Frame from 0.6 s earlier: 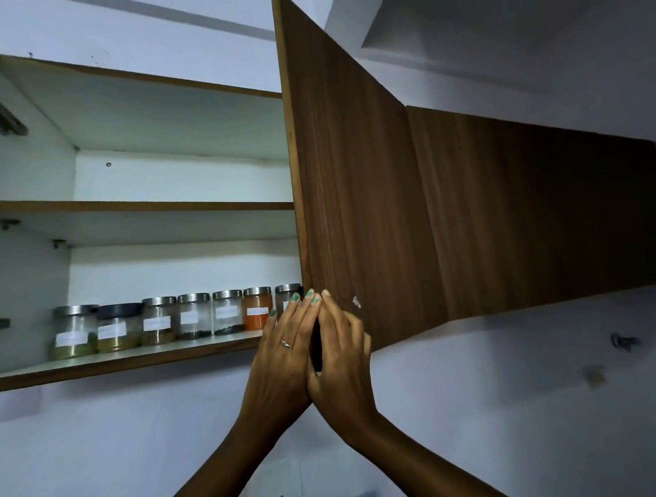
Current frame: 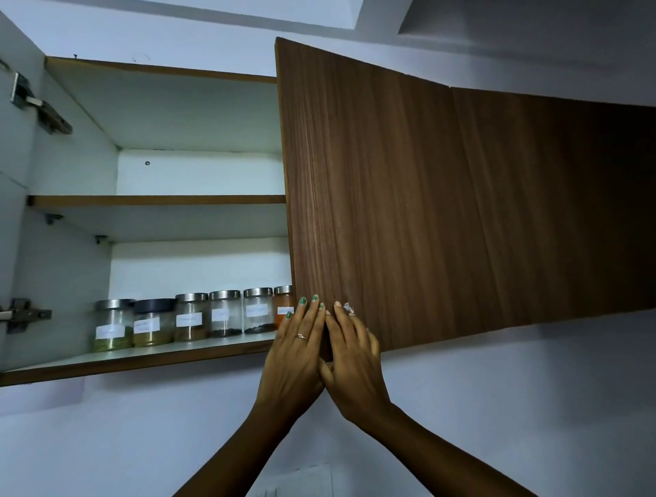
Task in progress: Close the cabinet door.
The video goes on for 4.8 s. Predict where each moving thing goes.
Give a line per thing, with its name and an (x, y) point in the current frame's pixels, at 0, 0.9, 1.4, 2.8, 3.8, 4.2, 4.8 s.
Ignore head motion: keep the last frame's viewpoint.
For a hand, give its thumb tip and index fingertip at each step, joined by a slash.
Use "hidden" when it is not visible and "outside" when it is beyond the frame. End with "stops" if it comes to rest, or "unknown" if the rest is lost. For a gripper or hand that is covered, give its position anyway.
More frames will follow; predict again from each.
wooden cabinet door with grey inner face: (14, 190) (14, 190) (14, 190) (14, 190) outside outside (21, 151)
left hand: (325, 365)/(319, 319) (338, 350)/(315, 304) (329, 352)/(316, 306) unknown
right hand: (312, 345)/(323, 304) (325, 348)/(330, 319) (327, 349)/(327, 314) unknown

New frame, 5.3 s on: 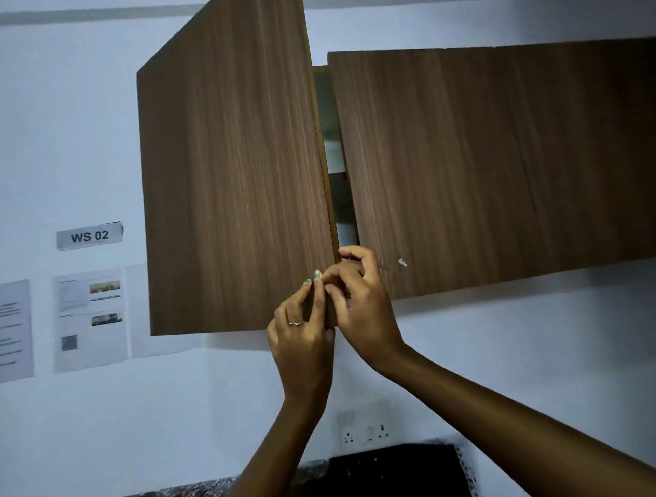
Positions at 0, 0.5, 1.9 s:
wooden cabinet door with grey inner face: (236, 172) (262, 178) (253, 198)
left hand: (333, 324)/(316, 288) (363, 321)/(341, 277) (371, 317)/(350, 281)
right hand: (327, 282)/(325, 278) (357, 291)/(352, 262) (359, 299)/(364, 273)

